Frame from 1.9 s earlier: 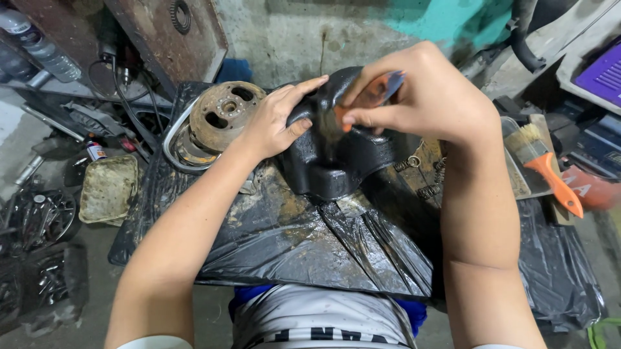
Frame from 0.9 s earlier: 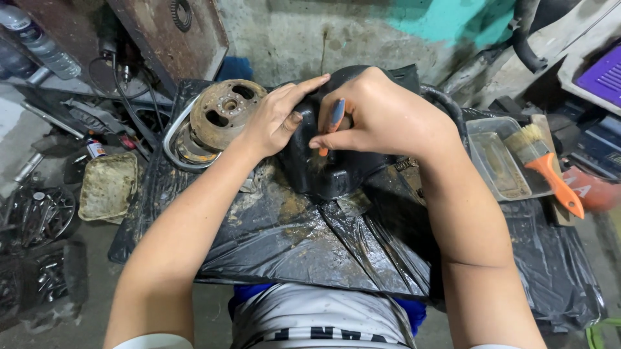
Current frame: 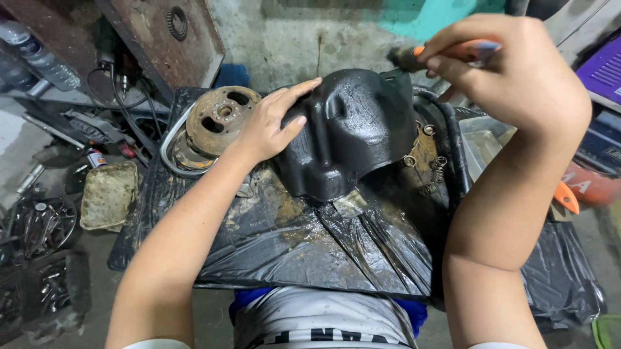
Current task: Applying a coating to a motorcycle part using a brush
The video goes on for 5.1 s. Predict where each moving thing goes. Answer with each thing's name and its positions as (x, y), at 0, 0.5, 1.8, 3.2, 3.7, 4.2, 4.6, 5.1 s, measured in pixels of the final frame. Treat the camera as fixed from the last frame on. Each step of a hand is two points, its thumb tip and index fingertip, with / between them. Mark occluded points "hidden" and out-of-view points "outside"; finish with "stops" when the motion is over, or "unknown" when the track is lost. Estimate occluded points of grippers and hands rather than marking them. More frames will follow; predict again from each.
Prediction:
stained orange paintbrush with blue-grey tip: (441, 54) (409, 82) (378, 90) (393, 67) (432, 47) (400, 61) (391, 85) (438, 60)
left hand: (306, 117)/(317, 83) (306, 120)/(317, 83) (307, 121)/(317, 83) (310, 145)/(311, 96) (275, 122)/(300, 85) (261, 87)/(273, 71) (263, 87)/(269, 85) (265, 87)/(270, 86)
right hand: (435, 67)/(424, 66) (401, 88)/(403, 94) (369, 99)/(363, 101) (357, 83)/(366, 76) (408, 51)/(408, 51) (374, 66)/(374, 68) (361, 99)/(372, 106) (424, 65)/(424, 68)

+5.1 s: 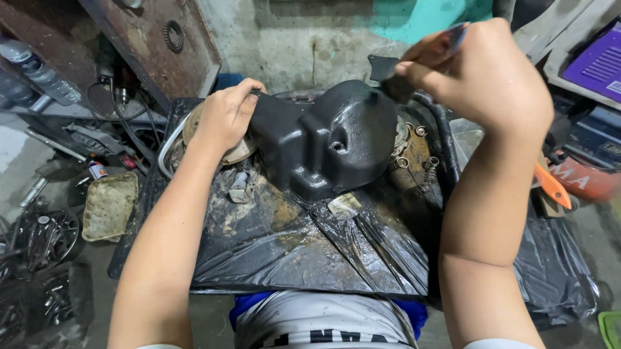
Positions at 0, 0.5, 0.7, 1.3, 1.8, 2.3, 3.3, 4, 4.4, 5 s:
stained orange paintbrush with blue-grey tip: (419, 62) (380, 82) (367, 92) (328, 141) (313, 160) (357, 112) (402, 57) (375, 116) (395, 88) (442, 81)
black plastic engine cover: (328, 139) (326, 139) (325, 141) (324, 141) (327, 141) (325, 141) (327, 137) (323, 133) (332, 134) (347, 156)
left hand: (256, 94)/(262, 93) (255, 96)/(263, 94) (256, 96)/(265, 93) (257, 97)/(270, 89) (255, 96)/(269, 90) (257, 96)/(269, 92) (266, 112)/(275, 87) (258, 93)/(268, 76) (334, 163)/(307, 71) (332, 148)/(328, 110)
right hand: (406, 68)/(407, 71) (359, 87)/(362, 90) (342, 104)/(347, 99) (318, 162)/(329, 156) (310, 173)/(328, 167) (336, 132)/(345, 124) (393, 61)/(396, 58) (362, 118)/(383, 129) (368, 100)/(373, 96) (417, 81)/(423, 95)

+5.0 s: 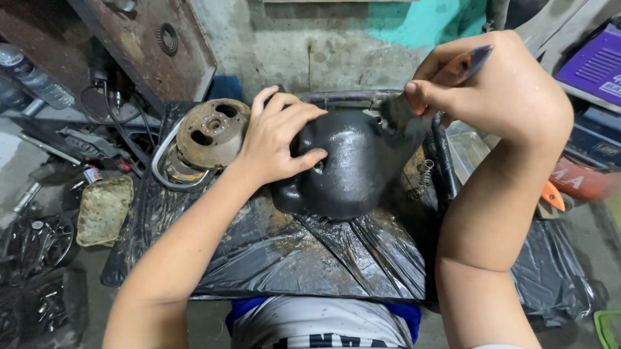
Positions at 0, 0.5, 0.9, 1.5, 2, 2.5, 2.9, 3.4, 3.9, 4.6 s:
stained orange paintbrush with blue-grey tip: (435, 87) (392, 94) (414, 87) (419, 104) (414, 84) (373, 109) (368, 137) (371, 165) (357, 145) (356, 158)
black plastic engine cover: (342, 161) (341, 163) (337, 163) (337, 163) (337, 162) (334, 160) (331, 155) stops
left hand: (326, 153)/(322, 115) (321, 154)/(322, 114) (317, 154)/(327, 120) (320, 153)/(324, 119) (316, 148)/(322, 114) (315, 146)/(319, 111) (307, 128)/(312, 103) (307, 128)/(313, 104) (307, 127)/(312, 104) (308, 133)/(314, 104)
right hand: (409, 87)/(416, 101) (362, 92)/(376, 107) (391, 74)/(405, 98) (419, 105)/(421, 125) (388, 73)/(400, 95) (360, 124)/(359, 124) (351, 157)/(356, 158) (364, 188)/(359, 187) (342, 168)/(339, 165) (340, 176)/(357, 182)

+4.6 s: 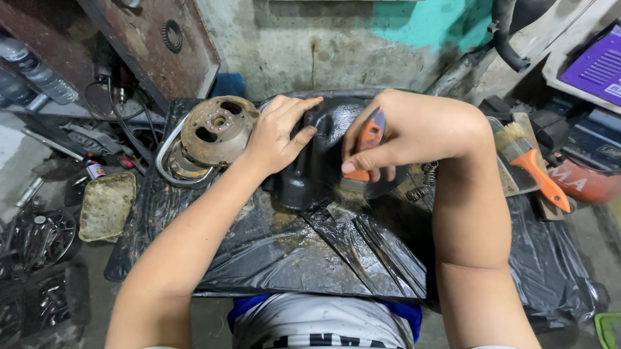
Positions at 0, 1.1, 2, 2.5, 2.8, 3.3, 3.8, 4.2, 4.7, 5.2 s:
stained orange paintbrush with blue-grey tip: (363, 155) (312, 178) (293, 122) (297, 149) (289, 126) (304, 124) (305, 131) (304, 140) (295, 116) (284, 142)
left hand: (314, 129)/(320, 100) (311, 122)/(296, 128) (276, 93)/(286, 96) (268, 85)/(286, 90) (262, 83)/(287, 89) (225, 80)/(274, 66) (263, 91)/(262, 64) (262, 108)/(256, 105) stops
right hand: (346, 173)/(363, 179) (302, 192)/(305, 192) (290, 137)/(288, 130) (291, 168)/(286, 163) (287, 138)/(283, 135) (299, 139)/(292, 135) (294, 146)/(293, 140) (299, 155)/(291, 150) (288, 128)/(287, 123) (277, 154)/(273, 152)

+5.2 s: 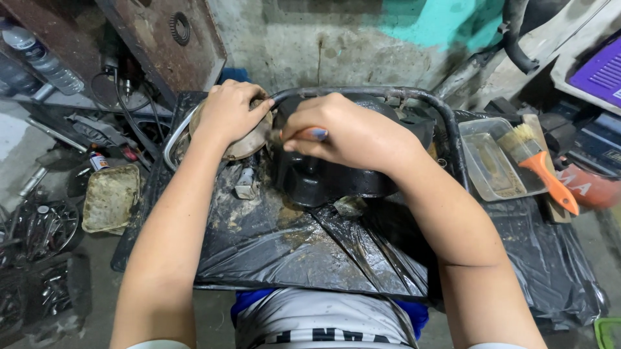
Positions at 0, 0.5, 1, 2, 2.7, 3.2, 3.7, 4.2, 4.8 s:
stained orange paintbrush with blue-grey tip: (296, 136) (295, 126) (318, 130) (419, 115) (387, 86) (389, 95) (441, 110) (419, 136) (405, 125)
right hand: (288, 148)/(285, 146) (291, 136)/(289, 136) (309, 143)/(306, 142) (396, 118)/(399, 120) (372, 102)/(378, 101) (378, 102)/(379, 109) (426, 109)/(427, 118) (416, 142)/(400, 147) (396, 133)/(394, 142)

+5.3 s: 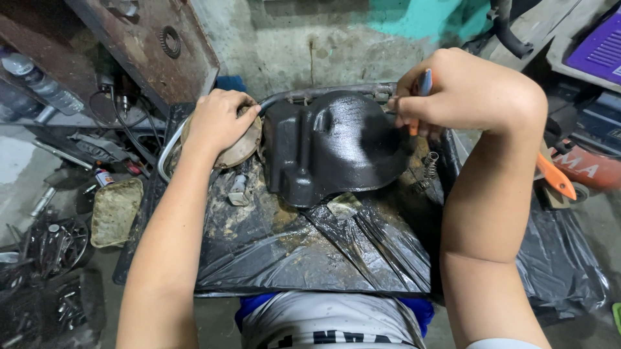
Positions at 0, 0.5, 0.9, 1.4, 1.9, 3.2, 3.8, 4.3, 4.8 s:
stained orange paintbrush with blue-grey tip: (415, 116) (392, 86) (415, 83) (406, 120) (377, 130) (391, 148) (370, 167) (370, 159) (337, 165)
left hand: (258, 107)/(252, 108) (256, 107)/(253, 110) (257, 108)/(253, 110) (257, 107)/(253, 109) (258, 108)/(253, 109) (256, 107)/(253, 108) (256, 108)/(252, 109) (272, 124)/(261, 108) (273, 125)/(261, 104)
right hand: (401, 107)/(398, 126) (372, 80)/(377, 99) (389, 68)/(401, 97) (376, 120)/(395, 136) (359, 136)/(362, 150) (358, 160)/(382, 159) (347, 184)/(365, 184) (342, 175)/(365, 171) (341, 185)/(328, 190)

